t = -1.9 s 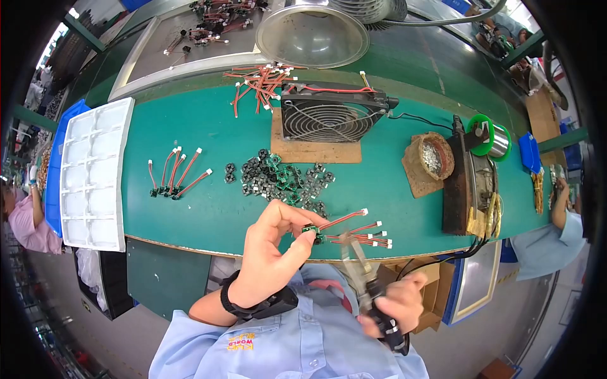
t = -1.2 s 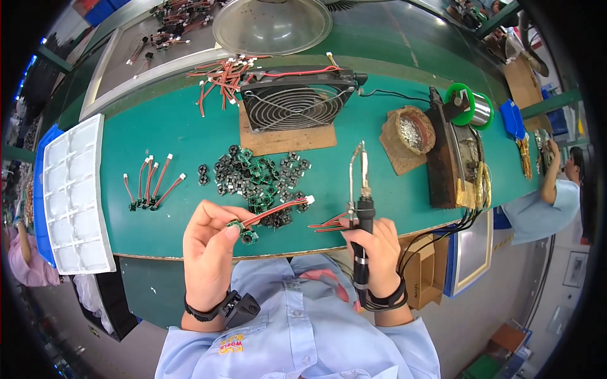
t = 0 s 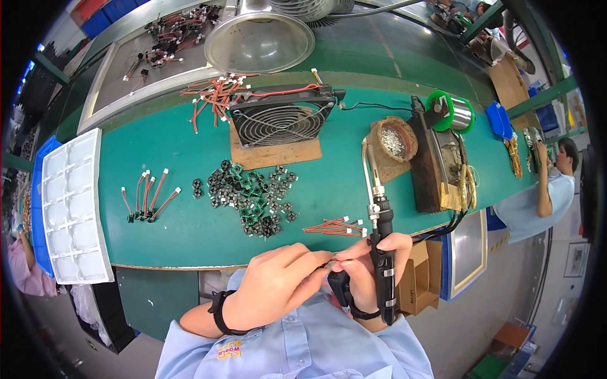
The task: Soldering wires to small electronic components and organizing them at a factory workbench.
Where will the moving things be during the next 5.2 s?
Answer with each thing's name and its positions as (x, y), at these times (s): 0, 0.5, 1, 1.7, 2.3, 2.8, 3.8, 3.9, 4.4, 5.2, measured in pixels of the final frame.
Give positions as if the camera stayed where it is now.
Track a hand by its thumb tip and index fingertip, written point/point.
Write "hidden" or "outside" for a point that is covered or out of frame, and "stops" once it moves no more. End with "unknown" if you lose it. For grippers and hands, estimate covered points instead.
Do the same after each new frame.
black soldering iron with solder feed tube: (382, 214) (363, 212) (348, 213) (366, 204) (350, 210) (336, 213) stops
red and black wire with white connector: (336, 258) hidden hidden (320, 255) (311, 266) (323, 273) (327, 273) stops
left hand: (319, 271)/(324, 258) (317, 275)/(318, 269) (318, 272)/(320, 264) (297, 257)/(299, 239) (287, 247)/(304, 236) stops
right hand: (343, 260)/(381, 239) (323, 263)/(358, 240) (331, 259)/(355, 226) (333, 258)/(361, 224) (317, 268)/(344, 241) (306, 275)/(335, 247) (309, 274)/(337, 247) (310, 273)/(337, 246) (315, 271)/(333, 242) (315, 270)/(332, 239)

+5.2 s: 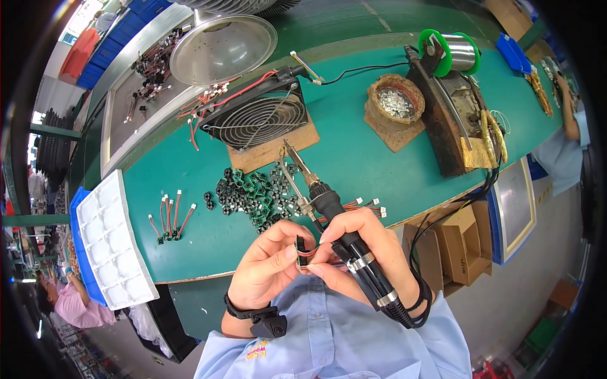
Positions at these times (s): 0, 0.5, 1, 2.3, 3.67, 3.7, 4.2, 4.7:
black soldering iron with solder feed tube: (326, 202) (327, 204) (344, 191) hidden (351, 271) (351, 271) (354, 275) (426, 206)
small green circuit board with red lead: (302, 252) (303, 255) (294, 251) (255, 221) (258, 224) (258, 223) (260, 225) (248, 230)
red and black wire with white connector: (327, 264) (328, 264) (319, 256) (294, 198) (299, 201) (299, 201) (306, 201) (304, 212)
left hand: (287, 249)/(302, 236) (290, 252)/(306, 238) (291, 253)/(292, 244) (266, 224)/(259, 221) (272, 226)/(262, 226) (271, 226)/(262, 226) (273, 229)/(263, 225) (258, 228)/(258, 224)
right hand: (317, 266)/(326, 233) (319, 268)/(327, 234) (324, 258)/(337, 225) unknown

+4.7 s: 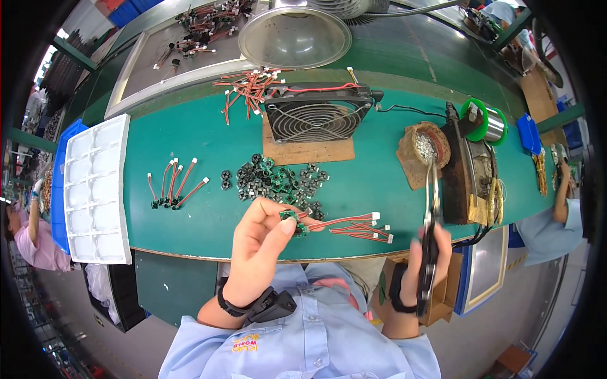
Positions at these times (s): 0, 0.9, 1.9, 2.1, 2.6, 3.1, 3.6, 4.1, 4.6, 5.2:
black soldering iron with solder feed tube: (430, 242) (361, 222) (369, 227) (361, 231) (372, 234) (381, 217) (374, 214) (364, 219) (357, 220) (355, 219)
small green circuit board with red lead: (294, 223) (173, 206) stops
red and black wire with white connector: (345, 220) (189, 197) stops
small green circuit board: hidden hidden hidden hidden (271, 208) (275, 208) (314, 251) (322, 266) stops
red and black wire with white connector: hidden hidden (330, 256) (338, 258) (337, 266) (354, 252) (347, 260) (338, 270) stops
left hand: (290, 223)/(289, 218) (166, 211)/(160, 199) (326, 257)/(325, 245) (324, 265)/(329, 255) (323, 271)/(327, 265) (270, 216)/(261, 210) (304, 253)/(299, 237) (305, 265)/(321, 253) stops
right hand: (414, 242)/(431, 227) (353, 246)/(347, 235) (341, 259)/(359, 249) (342, 268)/(351, 253) (337, 270)/(359, 261) (351, 256)/(376, 241) (344, 264)/(374, 243) (328, 271)/(359, 255) (321, 273)/(356, 257) (323, 273)/(357, 256)

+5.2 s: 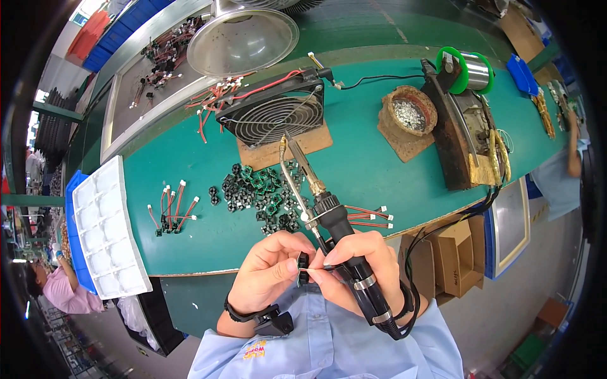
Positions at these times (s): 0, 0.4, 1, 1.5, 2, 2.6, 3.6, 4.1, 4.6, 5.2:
black soldering iron with solder feed tube: (331, 212) (331, 208) (331, 208) (344, 203) (371, 241) (355, 278) (358, 279) (359, 281) (427, 175) (428, 196)
small green circuit board: (303, 268) (304, 266) (305, 267) (309, 265) (284, 239) (272, 233) (275, 233) (276, 234) (272, 245) (273, 260)
red and black wire with white connector: (322, 268) (324, 265) (325, 263) (333, 259) (316, 217) (307, 211) (309, 210) (311, 209) (317, 225) (325, 247)
left hand: (291, 264)/(307, 249) (294, 262)/(307, 248) (294, 264)/(306, 248) (304, 266)/(304, 250) (292, 243)/(281, 234) (284, 234)/(273, 228) unknown
right hand: (310, 273)/(336, 252) (313, 269)/(335, 247) (315, 267)/(336, 246) (326, 266)/(344, 241) (354, 284)/(386, 246) (350, 303)/(354, 282) (352, 301)/(354, 285) (354, 303)/(356, 285) (416, 192)/(427, 169) (408, 227)/(417, 212)

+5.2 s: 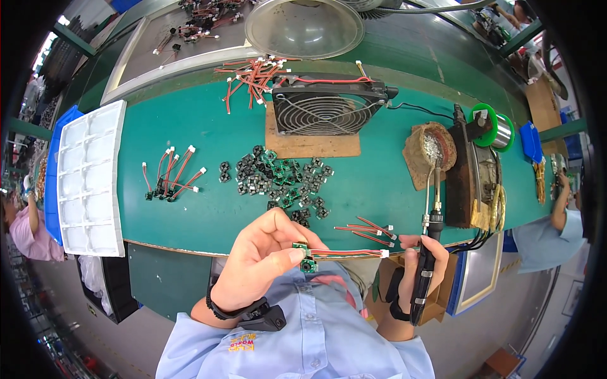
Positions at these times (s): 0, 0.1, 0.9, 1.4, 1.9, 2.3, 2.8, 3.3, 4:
black soldering iron with solder feed tube: (434, 226) (434, 226) (373, 208) (439, 208) (372, 220) (364, 232) (351, 235) stops
small green circuit board: (305, 258) (305, 261) (266, 225) (291, 237) (311, 255) (310, 263) stops
red and black wire with white connector: (349, 253) (349, 255) (298, 207) (320, 222) (334, 255) (325, 262) (320, 264) stops
red and black wire with white connector: hidden hidden hidden (408, 240) (333, 268) (331, 286) stops
left hand: (301, 252)/(293, 241) (300, 254)/(293, 243) (267, 234)/(259, 225) (285, 240)/(280, 226) (308, 259)/(310, 238) (299, 252)/(315, 243) (296, 257)/(313, 249) stops
right hand: (409, 249)/(423, 237) (408, 250)/(422, 239) (374, 234)/(369, 223) (399, 241)/(430, 231) (341, 275)/(371, 253) (322, 284)/(357, 273) (316, 288)/(338, 274) (318, 287)/(341, 273) (317, 286)/(345, 269)

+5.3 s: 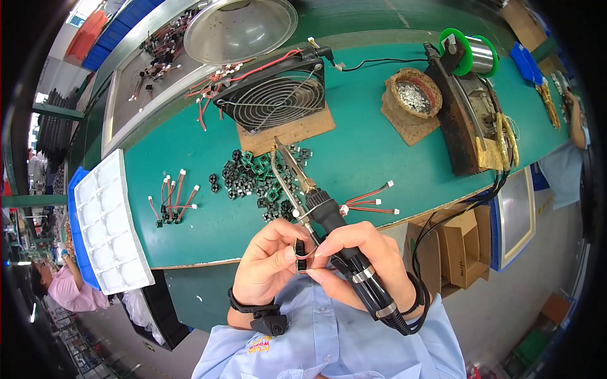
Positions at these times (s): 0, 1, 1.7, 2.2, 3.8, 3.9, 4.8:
black soldering iron with solder feed tube: (324, 208) (325, 207) (344, 198) (376, 260) (363, 268) (363, 268) (363, 273)
small green circuit board: (301, 255) (302, 255) (299, 257) (277, 212) hidden hidden (281, 216)
red and black wire with white connector: (310, 254) (311, 254) (313, 229) (279, 191) hidden hidden (276, 193)
red and black wire with white connector: (325, 269) (328, 268) (332, 260) (314, 199) hidden hidden (316, 196)
left hand: (286, 251)/(299, 238) (288, 251)/(299, 236) (293, 261)/(291, 246) (275, 218)/(270, 216) unknown
right hand: (314, 271)/(328, 244) (315, 272)/(329, 247) (325, 267)/(342, 241) (355, 301)/(376, 264) (358, 291)/(359, 276) (358, 291)/(359, 276) (357, 296)/(358, 283)

